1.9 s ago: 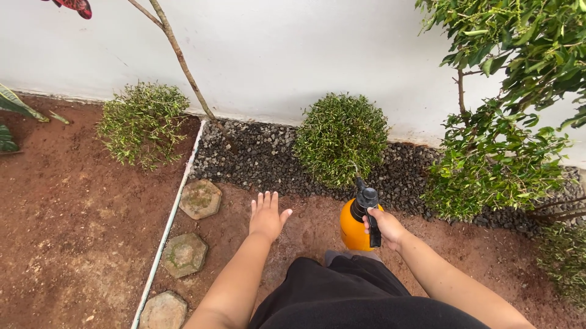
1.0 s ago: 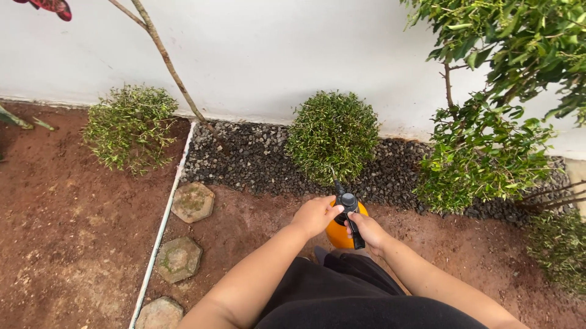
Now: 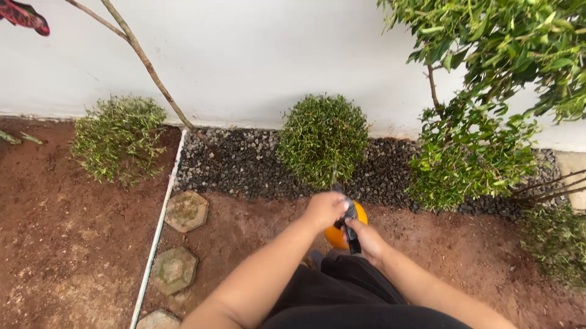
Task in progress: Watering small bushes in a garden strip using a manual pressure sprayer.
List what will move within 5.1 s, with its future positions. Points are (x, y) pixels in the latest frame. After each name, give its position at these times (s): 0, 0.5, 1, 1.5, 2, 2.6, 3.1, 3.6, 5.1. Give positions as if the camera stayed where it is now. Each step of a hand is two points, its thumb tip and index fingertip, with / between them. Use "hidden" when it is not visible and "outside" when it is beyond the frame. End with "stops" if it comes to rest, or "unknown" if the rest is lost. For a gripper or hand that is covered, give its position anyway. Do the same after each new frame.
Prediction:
orange pressure sprayer with black top: (346, 223) (348, 224) (349, 222) (345, 224) (344, 227) (325, 207) (332, 201) (332, 200) (356, 229)
left hand: (346, 206)/(348, 204) (362, 189)/(361, 191) (345, 207)/(337, 206) (301, 217)/(291, 212) (265, 217)/(246, 206) (226, 237)/(207, 234) (231, 229)/(214, 226) (237, 218)/(221, 213) (252, 208)/(236, 202)
right hand: (348, 221)/(342, 229) (356, 219)/(349, 230) (353, 223)/(346, 230) (352, 222)/(344, 229) (352, 223)/(344, 229) (339, 188)/(333, 193) (342, 182)/(337, 190) (343, 180)/(338, 189) (360, 210)/(357, 220)

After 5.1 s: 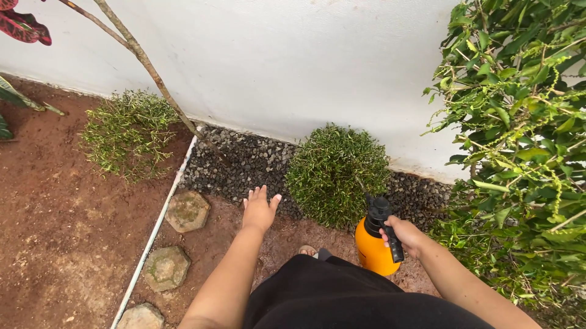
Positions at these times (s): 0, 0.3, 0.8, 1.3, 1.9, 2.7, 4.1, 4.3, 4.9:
orange pressure sprayer with black top: (378, 239) (375, 243) (380, 249) (373, 247) (318, 227) (253, 223) (230, 233) (222, 229) (183, 211)
left hand: (279, 195)/(262, 185) (280, 195)/(264, 184) (281, 196)/(265, 185) (276, 202)/(259, 191) (243, 218)/(225, 210) (152, 242)/(138, 234) (130, 243)/(121, 235) (129, 244)/(118, 237) (125, 249)/(113, 242)
right hand: (386, 220)/(381, 230) (377, 227)/(375, 238) (382, 233)/(381, 244) (374, 231)/(373, 244) (316, 207)/(317, 220) (254, 198)/(254, 210) (233, 208)/(232, 218) (224, 203)/(222, 212) (178, 186)/(180, 197)

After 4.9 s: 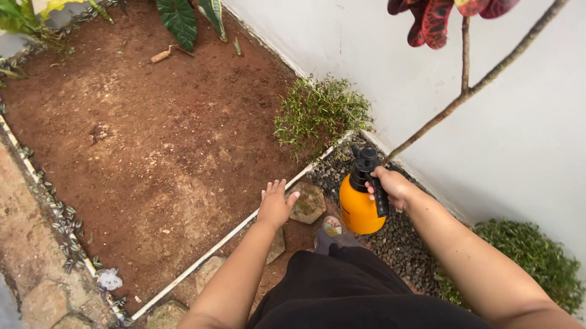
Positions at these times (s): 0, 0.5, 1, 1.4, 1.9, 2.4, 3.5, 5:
orange pressure sprayer with black top: (363, 195) (352, 185) (360, 185) (365, 187) (349, 163) (320, 148) (274, 125) (279, 125)
left hand: (296, 193)/(281, 179) (287, 193)/(270, 182) (289, 193)/(272, 181) (293, 176)/(276, 164) (279, 138)/(263, 127) (257, 97)/(246, 87) (250, 74)/(249, 64) (242, 72)/(241, 60)
right hand: (373, 172)/(368, 181) (358, 162)/(356, 173) (369, 160)/(365, 168) (377, 160)/(372, 166) (361, 136)/(356, 142) (339, 126)/(333, 133) (289, 111)/(282, 117) (295, 110)/(287, 119)

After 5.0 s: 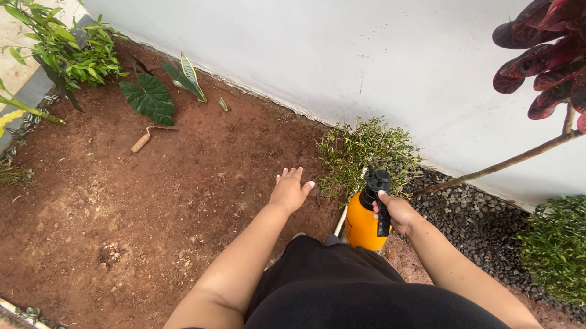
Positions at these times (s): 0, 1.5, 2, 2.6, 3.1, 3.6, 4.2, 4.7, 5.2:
left hand: (312, 182)/(299, 166) (309, 186)/(296, 170) (308, 188)/(294, 171) (307, 188)/(292, 173) (306, 191)/(292, 176) (306, 191)/(292, 175) (302, 192)/(288, 177) (303, 195)/(289, 180) (301, 198)/(288, 182)
right hand: (379, 190)/(374, 203) (373, 186)/(368, 199) (374, 185)/(369, 197) (375, 181)/(369, 193) (374, 181)/(369, 194) (370, 181)/(366, 194) (370, 184)/(365, 197) (373, 194)/(368, 207) (383, 192)/(375, 204)

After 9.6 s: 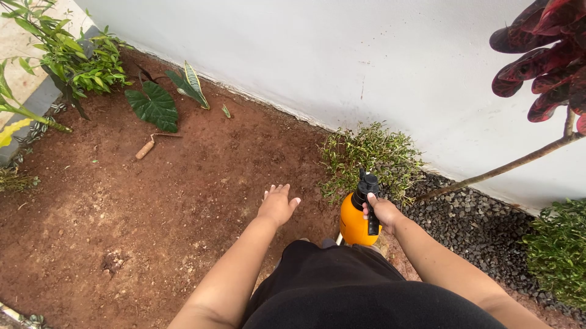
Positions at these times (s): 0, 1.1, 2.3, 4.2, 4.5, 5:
right hand: (368, 193)/(363, 206) (367, 192)/(362, 204) (368, 192)/(364, 204) (368, 190)/(364, 202) (371, 180)/(368, 194) (366, 173)/(365, 188)

